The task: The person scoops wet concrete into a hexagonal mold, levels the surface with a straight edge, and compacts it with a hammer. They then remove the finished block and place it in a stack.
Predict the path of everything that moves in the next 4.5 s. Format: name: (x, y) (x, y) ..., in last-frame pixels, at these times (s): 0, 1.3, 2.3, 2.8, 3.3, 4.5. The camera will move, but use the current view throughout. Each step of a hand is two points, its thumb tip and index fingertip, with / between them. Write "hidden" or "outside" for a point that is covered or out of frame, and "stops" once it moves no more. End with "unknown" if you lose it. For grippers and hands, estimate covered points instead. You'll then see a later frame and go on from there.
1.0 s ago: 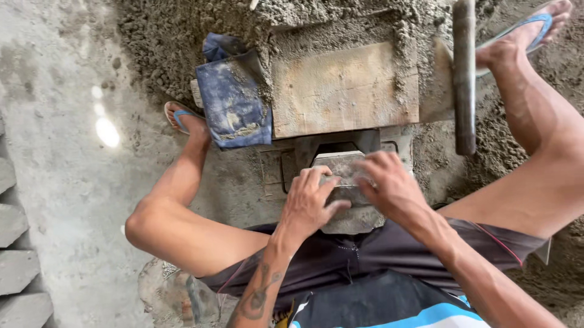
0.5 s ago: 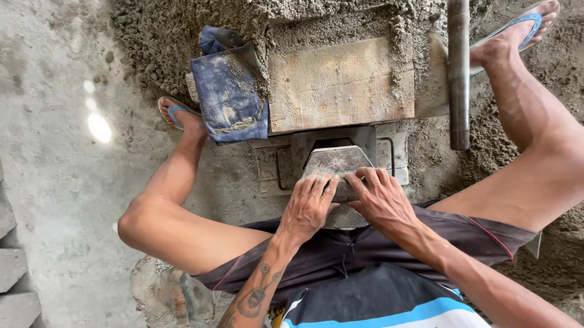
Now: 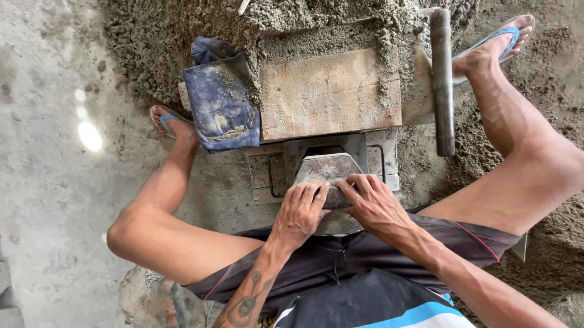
hexagonal metal mold lid: (332, 192) (204, 99) (216, 99) (216, 99) (216, 99) hidden
fresh hexagonal concrete block: hidden (333, 193) (333, 193) (333, 190) (281, 155) hidden
left hand: (331, 208)/(327, 185) (210, 102)/(184, 96) (271, 165)/(279, 164) (275, 160)/(301, 168) (243, 139)/(277, 135) unknown
right hand: (343, 209)/(338, 181) (217, 88)/(192, 80) (386, 156)/(372, 159) (375, 152)/(358, 159) (228, 195)/(236, 181) unknown

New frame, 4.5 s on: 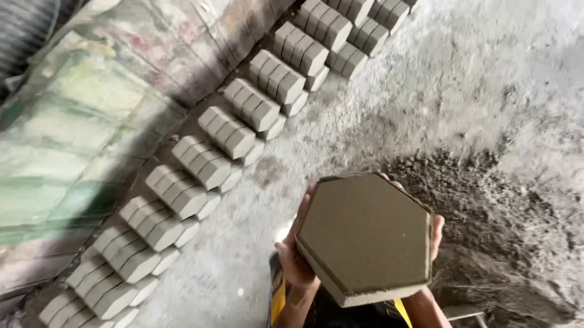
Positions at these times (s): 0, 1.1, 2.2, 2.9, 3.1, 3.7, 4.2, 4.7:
fresh hexagonal concrete block: (365, 237) outside (329, 85) (325, 81) stops
left hand: (277, 242)/(307, 197) (334, 13)/outside (315, 96)/(318, 98) (313, 93)/(315, 96) (313, 92)/(315, 96) (310, 95)/(311, 101) (322, 85)/(315, 100) (323, 83)/(313, 101)
right hand: (448, 243)/(409, 209) outside (338, 78)/(335, 81) (335, 77)/(332, 80) (335, 77)/(332, 79) (335, 76)/(332, 78) (337, 76)/(334, 83) (336, 76)/(333, 85)

